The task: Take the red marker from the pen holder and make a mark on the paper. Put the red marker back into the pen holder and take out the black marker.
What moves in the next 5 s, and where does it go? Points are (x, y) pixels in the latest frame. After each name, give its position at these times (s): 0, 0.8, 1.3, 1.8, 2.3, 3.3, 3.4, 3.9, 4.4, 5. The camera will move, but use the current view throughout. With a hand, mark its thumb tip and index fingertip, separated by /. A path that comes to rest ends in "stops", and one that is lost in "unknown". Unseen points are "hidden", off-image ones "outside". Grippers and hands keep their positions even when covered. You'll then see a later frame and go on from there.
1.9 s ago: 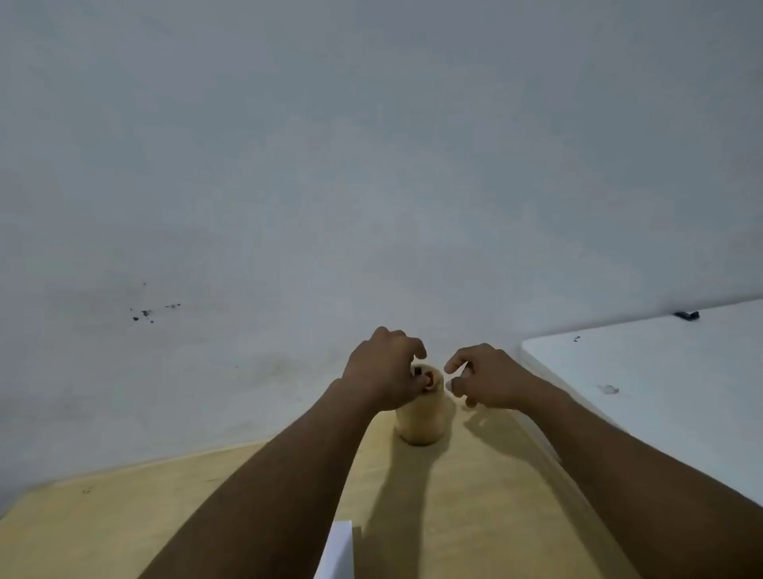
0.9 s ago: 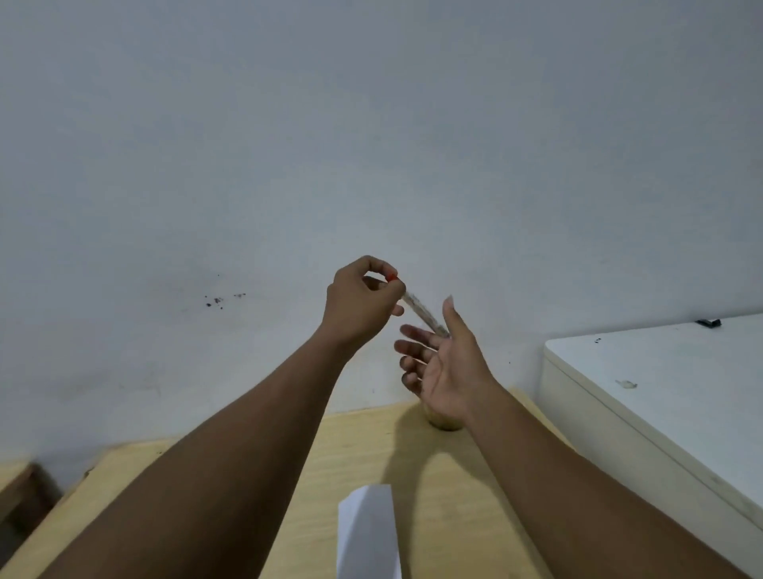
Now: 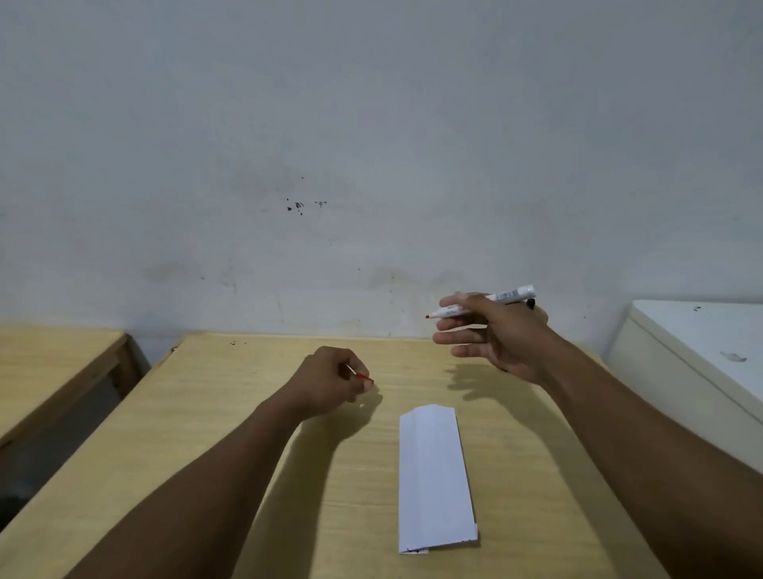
red marker: (482, 302) (452, 399) (450, 401) (440, 399) (470, 380) (502, 325) (511, 324) (546, 277) (554, 283) (542, 315)
red marker cap: (364, 378) (379, 403) (378, 404) (378, 404) (400, 381) (450, 329) (460, 325) (518, 258) (531, 283) (545, 309)
left hand: (367, 385)/(362, 385) (382, 407)/(383, 385) (414, 463)/(382, 444) (417, 459)/(408, 434) (409, 433)/(396, 416) (442, 323)/(445, 332) (454, 318)/(457, 330) (510, 245)/(507, 257) (549, 252)/(538, 257) (549, 309)/(550, 299)
right hand: (452, 299)/(441, 308) (416, 397)/(415, 398) (415, 403)/(416, 409) (406, 410)/(412, 416) (435, 380)/(434, 387) (474, 318)/(468, 327) (478, 316)/(475, 326) (571, 293)/(557, 310) (578, 318)/(570, 320) (572, 329)/(566, 328)

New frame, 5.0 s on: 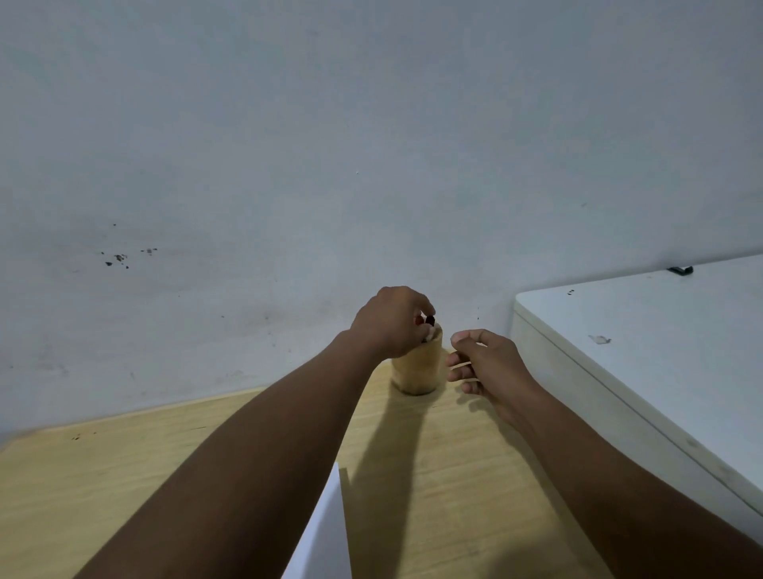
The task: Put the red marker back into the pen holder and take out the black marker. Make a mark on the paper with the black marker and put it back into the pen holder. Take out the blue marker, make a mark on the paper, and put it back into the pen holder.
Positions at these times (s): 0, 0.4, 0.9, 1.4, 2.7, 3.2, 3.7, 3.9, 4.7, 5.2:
black marker: (429, 330) (422, 314) (348, 339) (325, 415) (324, 449) (336, 443) (367, 359) (380, 347) (394, 311) hidden
black marker cap: (430, 320) (379, 326) (290, 338) (252, 494) hidden (241, 484) (283, 383) (316, 365) hidden hidden
blue marker: (408, 340) (408, 340) (408, 340) (408, 340) (408, 340) (408, 340) (408, 340) (408, 340) (408, 340) (423, 333)
blue marker cap: (408, 332) (408, 332) (408, 332) (408, 332) (408, 332) (408, 332) (408, 332) (408, 332) (408, 332) (423, 326)
folded white paper: (323, 540) (323, 540) (323, 540) (323, 540) (323, 540) (336, 565) (326, 554) stops
left hand: (429, 327)/(431, 314) (417, 282)/(414, 282) (275, 327)/(282, 342) (244, 490)/(245, 493) (258, 473)/(251, 485) (251, 488)/(253, 487) (278, 380)/(291, 382) (312, 363)/(325, 362) (377, 287)/(376, 287) (425, 333)/(425, 321)
right hand: (455, 342)/(450, 342) (436, 330)/(430, 342) (320, 320)/(315, 339) (276, 450)/(281, 449) (283, 480)/(291, 489) (298, 468)/(299, 478) (334, 359)/(327, 368) (348, 343)/(342, 359) (442, 307)/(437, 322) (458, 318)/(451, 327)

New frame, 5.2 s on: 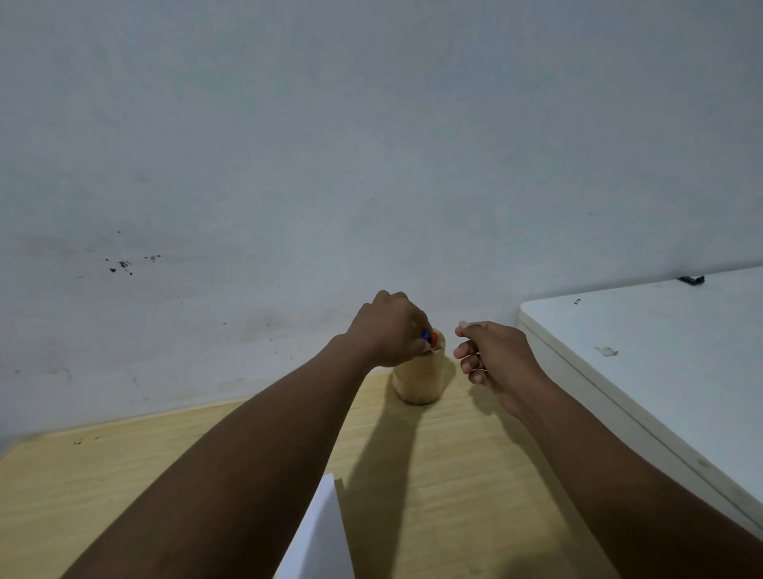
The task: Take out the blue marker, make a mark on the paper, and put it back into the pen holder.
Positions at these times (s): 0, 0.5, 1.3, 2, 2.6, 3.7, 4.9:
blue marker: (426, 343) (383, 288) (345, 361) (321, 459) (327, 453) (319, 453) (364, 380)
blue marker cap: (426, 335) (372, 265) (295, 392) (234, 492) (245, 489) (245, 495) (312, 383)
left hand: (428, 343)/(428, 330) (383, 254)/(373, 268) (215, 464)/(201, 476) (248, 499)/(236, 502) (250, 506)/(244, 498) (284, 547)/(273, 479) (299, 386)/(308, 384)
right hand: (460, 328)/(454, 337) (382, 289)/(345, 329) (323, 362)/(310, 369) (291, 470)/(290, 474) (295, 465)/(294, 468) (283, 477)/(293, 485) (326, 374)/(325, 387)

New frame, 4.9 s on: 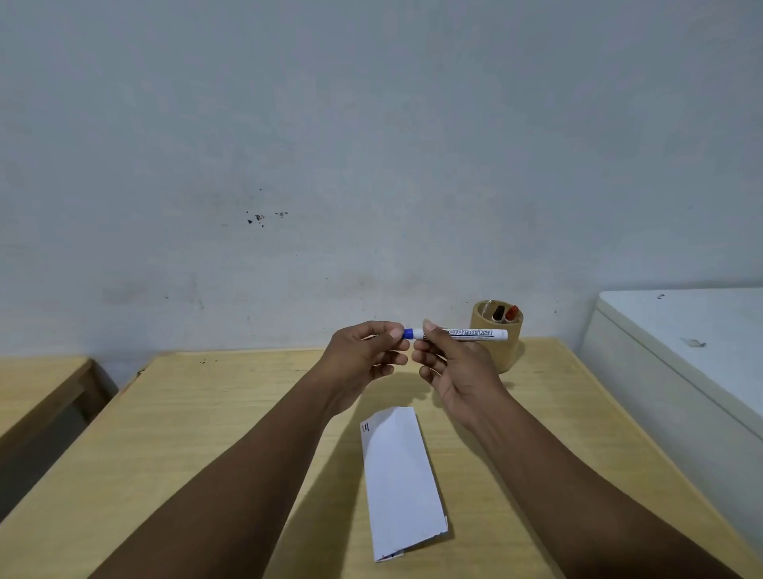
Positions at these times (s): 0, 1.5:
blue marker: (457, 334) (490, 312)
blue marker cap: (408, 333) (484, 300)
left hand: (399, 333)/(403, 333) (482, 295)/(479, 292)
right hand: (423, 325)/(421, 336) (505, 309)/(499, 317)

